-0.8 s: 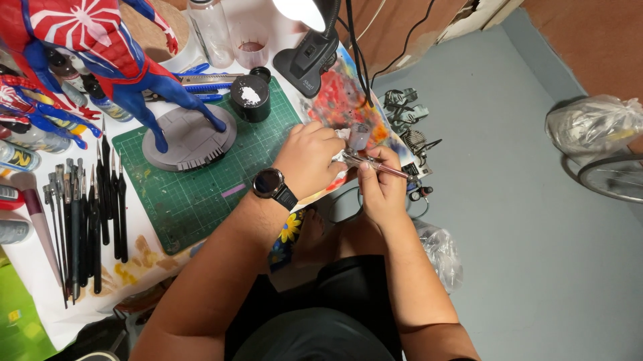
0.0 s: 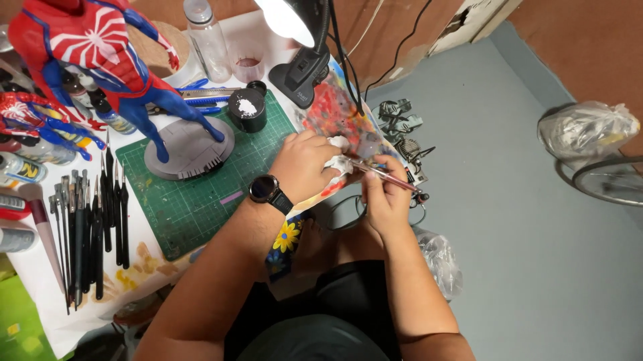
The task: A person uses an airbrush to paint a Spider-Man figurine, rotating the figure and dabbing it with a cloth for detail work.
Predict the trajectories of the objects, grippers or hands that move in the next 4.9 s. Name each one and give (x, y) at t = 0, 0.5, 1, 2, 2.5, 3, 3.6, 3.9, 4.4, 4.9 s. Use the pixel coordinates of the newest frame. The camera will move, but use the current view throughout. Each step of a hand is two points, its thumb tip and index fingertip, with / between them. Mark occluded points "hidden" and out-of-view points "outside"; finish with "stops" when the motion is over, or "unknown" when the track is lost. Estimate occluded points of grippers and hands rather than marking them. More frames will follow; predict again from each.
silver and red airbrush: (374, 170) (363, 169) (363, 169) (376, 168) (364, 171) (363, 170) (362, 172) (368, 194) (360, 208) (383, 203)
right hand: (372, 173)/(375, 158) (360, 169)/(362, 161) (362, 169)/(364, 161) (374, 169)/(378, 155) (358, 171)/(359, 161) (357, 171)/(359, 163) (358, 173)/(360, 163) (362, 193)/(359, 185) (352, 211)/(343, 207) (383, 203)/(388, 200)

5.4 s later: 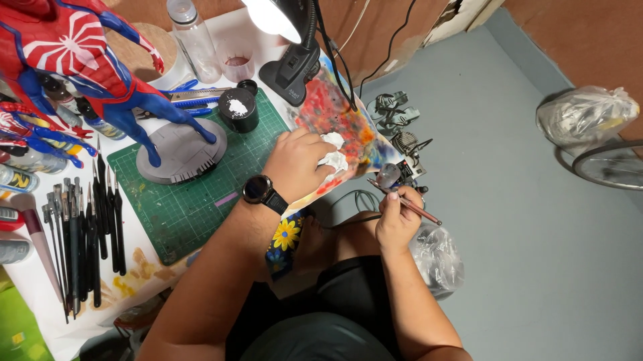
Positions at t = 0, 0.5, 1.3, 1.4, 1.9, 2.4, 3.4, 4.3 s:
silver and red airbrush: (396, 197) (404, 188) (408, 195) (408, 196) (375, 207) (382, 218) (329, 283) (286, 272)
crumpled white tissue: (334, 152) (335, 148) (325, 134) (326, 132) (311, 109) (318, 112) stops
left hand: (333, 169)/(333, 150) (330, 162)/(334, 144) (327, 150)/(325, 127) (326, 149)/(324, 127) (308, 129)/(308, 103) (317, 134)/(322, 123) (325, 288)/(334, 274) (300, 291)/(310, 287)
right hand: (395, 192)/(395, 193) (414, 191)/(409, 188) (404, 196)/(398, 196) (403, 196)/(398, 196) (374, 210)/(376, 202) (376, 219)/(384, 211) (326, 289)/(315, 279) (292, 317)/(290, 304)

